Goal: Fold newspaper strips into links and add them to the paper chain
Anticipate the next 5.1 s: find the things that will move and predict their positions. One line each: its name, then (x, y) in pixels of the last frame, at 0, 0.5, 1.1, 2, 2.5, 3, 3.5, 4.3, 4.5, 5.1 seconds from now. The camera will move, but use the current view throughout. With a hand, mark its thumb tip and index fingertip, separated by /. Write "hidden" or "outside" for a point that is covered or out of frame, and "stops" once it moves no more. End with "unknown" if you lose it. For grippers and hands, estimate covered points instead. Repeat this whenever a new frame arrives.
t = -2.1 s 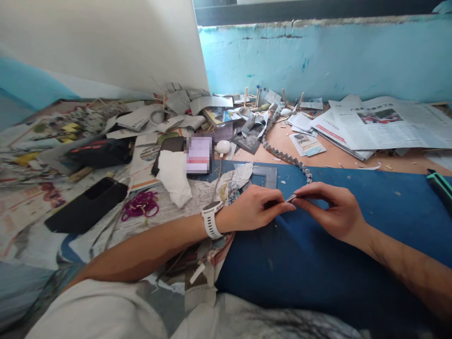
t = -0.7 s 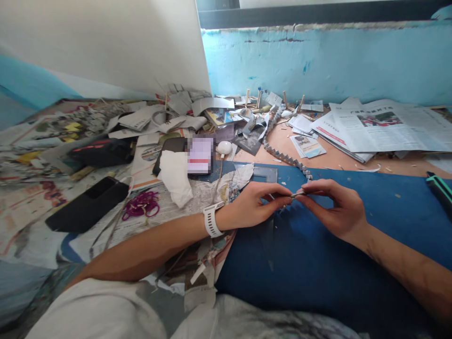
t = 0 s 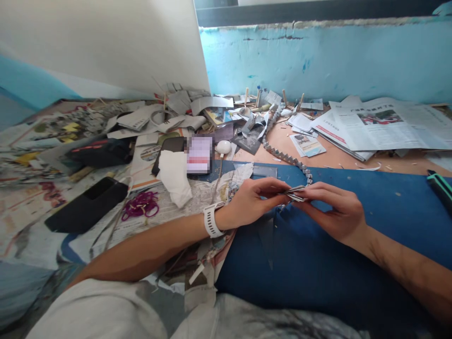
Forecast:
folded newspaper strip link: (295, 194) (290, 197) (285, 187) (281, 191) (282, 189) (286, 191) (290, 194) (294, 202) (294, 201) (292, 194)
left hand: (290, 200)/(291, 192) (290, 197)/(291, 188) (288, 193)/(288, 186) (293, 201)/(290, 194) (292, 197)/(287, 191) (292, 197)/(286, 189) (293, 203)/(289, 193) (286, 208)/(301, 207) (290, 212)/(300, 211) (291, 202)/(290, 197)
right hand: (300, 204)/(294, 196) (301, 210)/(286, 209) (299, 200)/(294, 198) (298, 206)/(313, 210) (296, 205)/(295, 200) (295, 208)/(296, 199) (301, 201)/(300, 198) (302, 193)/(302, 187) (300, 196)/(300, 191) (298, 197)/(299, 191)

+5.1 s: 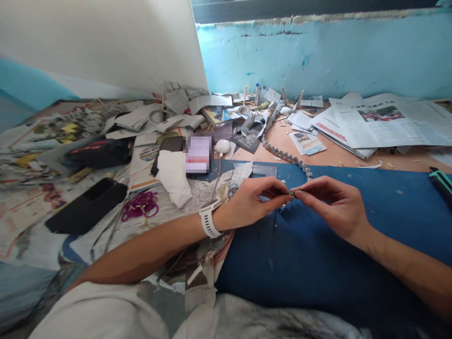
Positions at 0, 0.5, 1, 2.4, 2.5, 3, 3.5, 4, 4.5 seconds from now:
folded newspaper strip link: (292, 193) (291, 195) (293, 197) (292, 206) (293, 206) (292, 197) (292, 198) (293, 198) (275, 173)
left hand: (291, 201)/(290, 196) (293, 208)/(293, 195) (289, 205)/(291, 203) (296, 220)/(281, 215) (296, 221)/(283, 214) (289, 208)/(297, 198) (290, 209)/(293, 196) (290, 203)/(292, 199) (280, 181)/(272, 181)
right hand: (297, 196)/(299, 190) (300, 201)/(306, 196) (302, 204)/(307, 203) (300, 213)/(295, 210) (301, 213)/(298, 213) (302, 203)/(299, 198) (300, 203)/(296, 197) (300, 204)/(297, 199) (292, 210)/(280, 202)

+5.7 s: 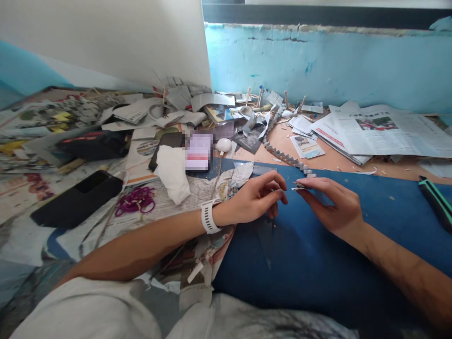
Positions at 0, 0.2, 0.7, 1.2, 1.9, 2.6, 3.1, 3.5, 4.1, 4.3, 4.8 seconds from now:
left hand: (285, 192)/(285, 193) (274, 187)/(284, 192) (280, 202)/(291, 198) (280, 203)/(295, 202) (283, 202)/(282, 198) (297, 195)/(292, 195) (294, 195)/(289, 195) (286, 198)/(282, 208) (286, 204)/(278, 209) (283, 201)/(275, 209) (282, 207)/(290, 208)
right hand: (303, 193)/(300, 184) (303, 192)/(302, 186) (299, 199)/(298, 191) (299, 200)/(297, 193) (293, 202)/(289, 195) (302, 199)/(299, 191) (301, 203)/(297, 195) (299, 210)/(292, 200) (303, 215)/(294, 205) (300, 210)/(292, 202) (301, 204)/(303, 194)

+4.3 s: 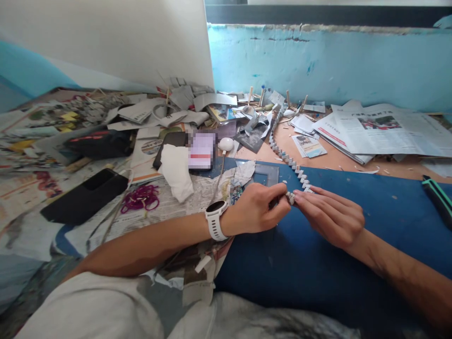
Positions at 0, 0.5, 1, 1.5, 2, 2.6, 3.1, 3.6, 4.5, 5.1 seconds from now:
folded newspaper strip link: hidden hidden hidden hidden hidden hidden hidden hidden (289, 179) (295, 189)
left hand: (285, 200)/(277, 207) (284, 205)/(292, 206) (286, 203)/(290, 199) (281, 197)/(293, 189) (284, 200)/(293, 196) (286, 200)/(283, 200) (288, 201)/(284, 199) (285, 192)/(285, 178) (290, 184)/(291, 176) (293, 195)/(298, 188)
right hand: (302, 209)/(295, 201) (304, 202)/(305, 192) (298, 206)/(296, 197) (300, 198)/(300, 193) (298, 204)/(298, 198) (295, 207)/(294, 201) (295, 205)/(294, 197) (307, 196)/(306, 188) (310, 187)/(317, 175) (311, 199)/(310, 194)

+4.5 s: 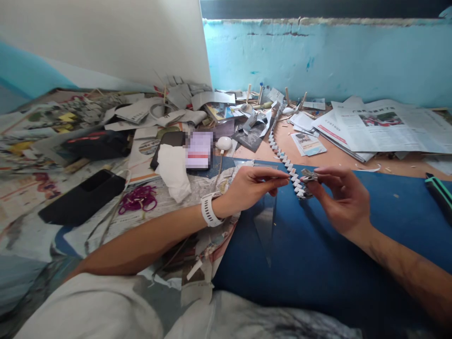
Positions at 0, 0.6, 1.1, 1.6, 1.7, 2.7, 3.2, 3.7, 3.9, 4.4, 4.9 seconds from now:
folded newspaper strip link: (287, 178) (292, 189) (295, 192) (297, 193) (298, 193) (299, 184) (297, 187) stops
left hand: (288, 183)/(289, 176) (290, 195)/(296, 188) (290, 198)/(300, 192) (290, 198)/(301, 193) (290, 197)/(299, 193) (289, 200)/(298, 191) (293, 200)/(297, 195) (291, 209)/(301, 203) (290, 208)/(300, 200) (288, 208)/(298, 200) (282, 207)/(302, 201)
right hand: (308, 186)/(316, 174) (309, 198)/(308, 194) (309, 199)/(308, 193) (307, 199)/(306, 193) (308, 199)/(306, 192) (305, 194)/(306, 180) (306, 197)/(301, 190) (304, 206)/(304, 197) (303, 206)/(304, 195) (301, 203)/(301, 195) (302, 206)/(298, 195)

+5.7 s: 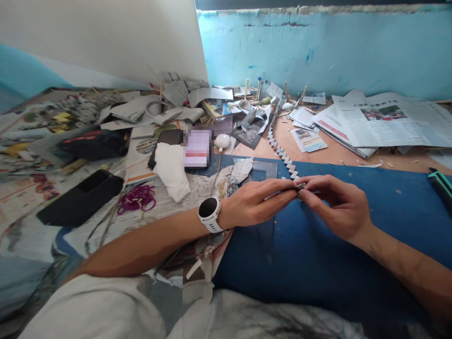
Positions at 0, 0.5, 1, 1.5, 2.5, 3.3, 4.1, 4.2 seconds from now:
left hand: (287, 205)/(299, 198) (291, 202)/(300, 197) (290, 203)/(299, 195) (294, 192)/(300, 189) (295, 190)/(297, 186) (294, 185)/(295, 182) (290, 192)/(296, 184) (289, 193)/(294, 178)
right hand: (304, 196)/(305, 193) (303, 190)/(305, 194) (302, 189)/(304, 195) (304, 182)/(302, 187) (302, 191)/(300, 184) (300, 194)/(295, 176) stops

